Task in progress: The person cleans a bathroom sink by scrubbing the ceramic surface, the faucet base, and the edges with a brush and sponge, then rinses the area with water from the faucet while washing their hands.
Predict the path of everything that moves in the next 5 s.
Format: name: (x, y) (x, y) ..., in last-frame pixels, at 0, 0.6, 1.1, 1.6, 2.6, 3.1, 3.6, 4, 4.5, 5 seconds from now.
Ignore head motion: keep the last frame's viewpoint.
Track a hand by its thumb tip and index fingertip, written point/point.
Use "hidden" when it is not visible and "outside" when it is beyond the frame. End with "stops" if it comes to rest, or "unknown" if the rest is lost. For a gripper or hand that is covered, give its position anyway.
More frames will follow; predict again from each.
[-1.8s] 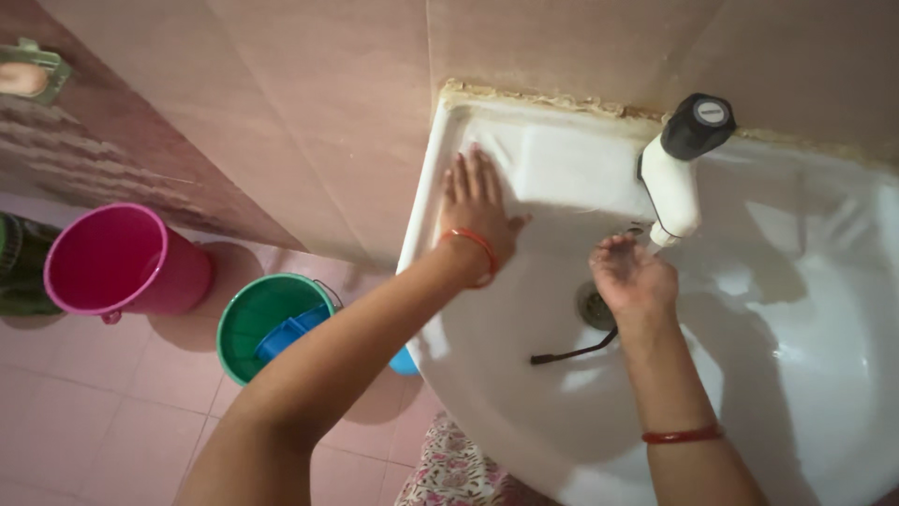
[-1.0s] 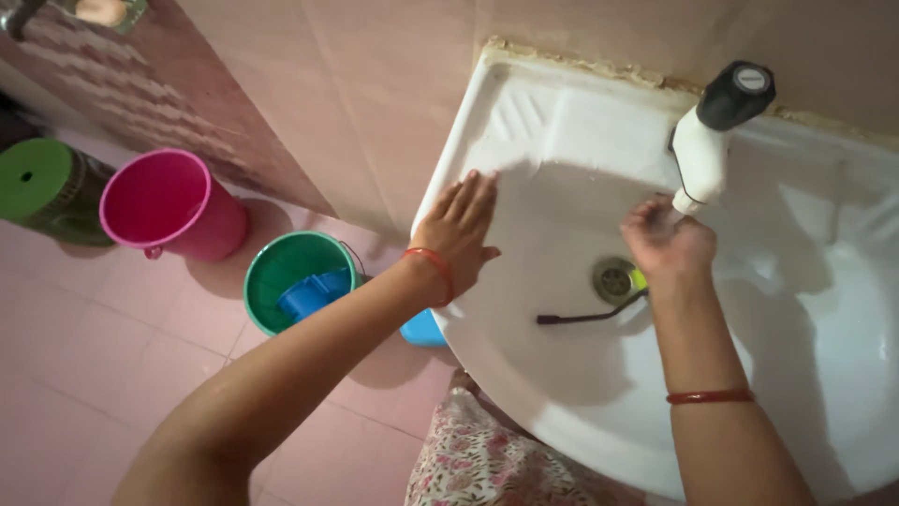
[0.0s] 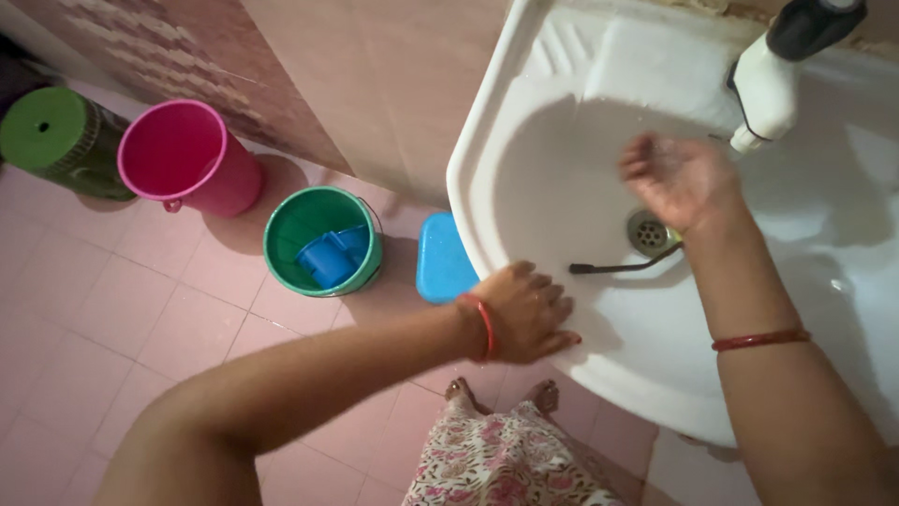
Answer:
left hand: (571, 342)/(552, 308) (535, 414)/(570, 381) (602, 364)/(563, 319) (703, 441)/(694, 386) (744, 445)/(758, 398) outside outside outside outside (818, 209)/(888, 165)
right hand: (663, 137)/(642, 139) (701, 155)/(693, 160) (676, 254)/(650, 276) (712, 157)/(703, 160) (716, 143)/(695, 149) outside (787, 164)/(746, 162) (720, 160)/(704, 166) outside (799, 143)/(752, 150)

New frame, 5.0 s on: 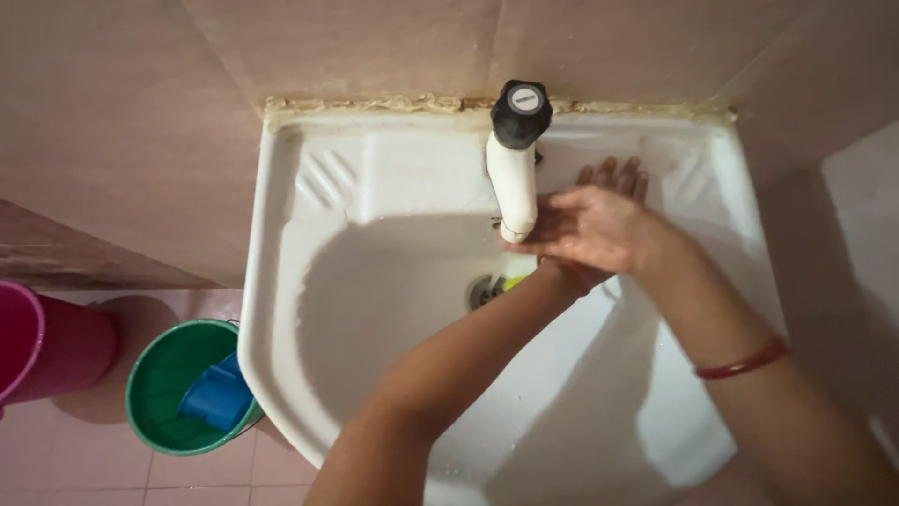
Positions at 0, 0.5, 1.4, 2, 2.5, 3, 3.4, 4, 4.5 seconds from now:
left hand: (609, 222)/(639, 178) (605, 259)/(613, 201) (477, 244)/(499, 244) (482, 90)/(505, 64) (490, 195)/(473, 143) (422, 187)/(391, 146) (488, 276)/(476, 232) (454, 189)/(442, 158) (500, 305)/(456, 279)
right hand: (552, 197)/(524, 207) (529, 243)/(513, 242) (524, 256)/(508, 243) (557, 112)/(547, 79) (529, 199)/(544, 134) (587, 189)/(619, 152) (517, 245)/(506, 240) (533, 196)/(560, 143) (511, 260)/(495, 261)

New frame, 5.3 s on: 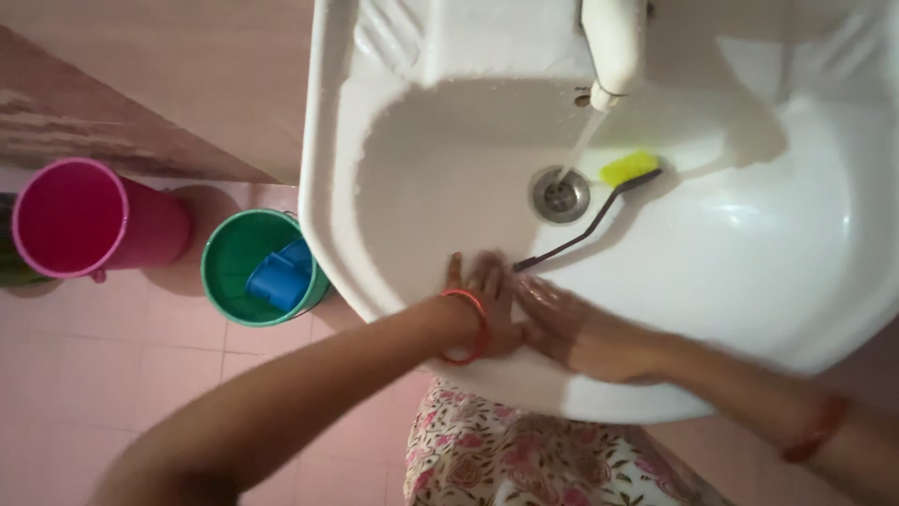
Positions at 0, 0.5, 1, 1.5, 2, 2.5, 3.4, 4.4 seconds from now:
left hand: (527, 325)/(509, 265) (495, 252)/(510, 189) (510, 235)/(536, 191) (517, 189)/(554, 152) (482, 249)/(478, 190) (468, 229)/(474, 154) (472, 178)/(502, 121) (558, 179)/(569, 172)
right hand: (544, 330)/(545, 279) (628, 279)/(635, 243) (599, 106)/(577, 119) (598, 127)/(570, 126) (628, 234)/(662, 197) (650, 217)/(663, 175) (695, 101)/(646, 111) (592, 135)/(571, 127)

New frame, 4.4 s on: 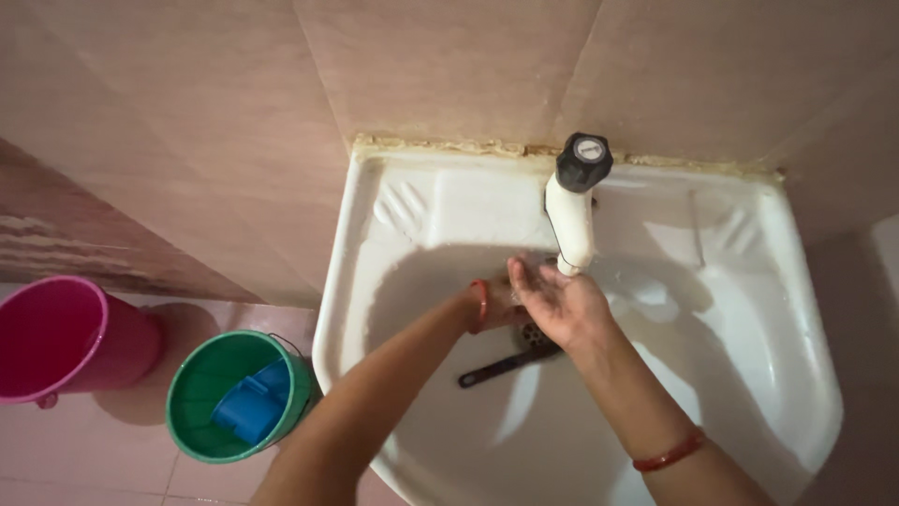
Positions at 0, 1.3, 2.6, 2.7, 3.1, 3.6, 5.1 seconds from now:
black scrub brush with yellow-green bristles: (523, 360) (523, 360) (523, 360) (523, 360) (355, 271) (489, 322) (489, 322)
left hand: (524, 301)/(533, 295) (568, 270)/(582, 278) (597, 292)/(600, 305) (597, 281)/(605, 291) (584, 278)/(594, 283) (544, 298)/(546, 288) (500, 227)/(512, 173)
right hand: (549, 270)/(532, 264) (598, 433)/(575, 383) (635, 333)/(644, 280) (643, 368)/(657, 314) (532, 424)/(520, 377) (569, 281)/(554, 279) (521, 267)/(500, 259)

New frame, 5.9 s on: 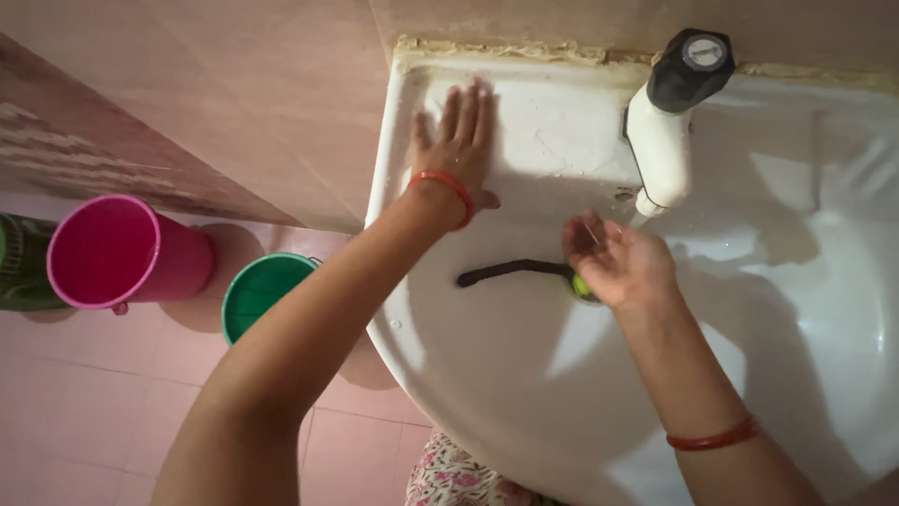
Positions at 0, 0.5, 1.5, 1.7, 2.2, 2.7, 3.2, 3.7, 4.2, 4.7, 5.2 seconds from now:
black scrub brush with yellow-green bristles: (531, 264) (559, 266) (600, 270) (611, 261) (611, 261) (651, 230) (590, 254) (590, 254) (590, 254) (590, 254) (534, 311)
left hand: (489, 202)/(477, 106) (451, 264)/(467, 195) (607, 361)/(622, 316) (678, 387)/(691, 333) (758, 424)/(758, 344) (717, 278)/(765, 225) (691, 264)/(716, 217) (590, 215)/(636, 186) (501, 216)/(556, 187) (459, 340)/(451, 269) (529, 394)/(505, 330)
right hand: (618, 218)/(594, 205) (542, 238)/(523, 247) (613, 303)/(604, 328) (631, 215)/(607, 226) (741, 241)/(733, 271) (786, 182)/(758, 185) (707, 197)/(698, 198) (694, 216)/(667, 211) (581, 209)/(565, 206) (564, 230)/(549, 242) (618, 193)/(612, 198)

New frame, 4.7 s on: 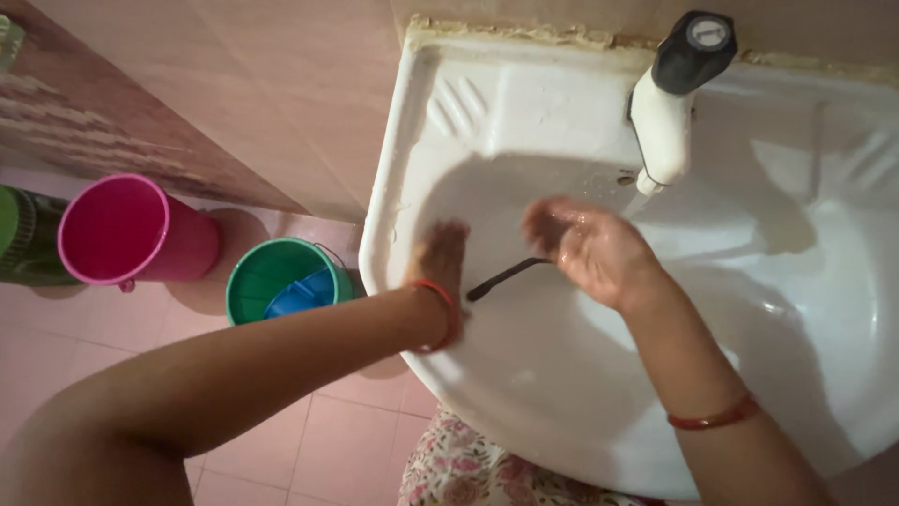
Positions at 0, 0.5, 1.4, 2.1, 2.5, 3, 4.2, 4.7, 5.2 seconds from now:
black scrub brush with yellow-green bristles: (531, 261) (548, 277) (654, 309) stops
left hand: (464, 317)/(460, 247) (531, 372)/(510, 310) (691, 370)/(710, 319) (670, 231)/(670, 229) (562, 206)/(570, 209) (630, 218)/(645, 225) (519, 168)/(500, 105) (465, 219)/(458, 151) (452, 232)/(474, 166)
right hand: (576, 213)/(561, 224) (632, 179)/(626, 183) (716, 205)/(689, 211) (873, 166)/(842, 151) (634, 223)/(622, 215) (516, 133)/(550, 96) (629, 203)/(618, 195) (651, 196)/(635, 185) (567, 212)/(545, 211)

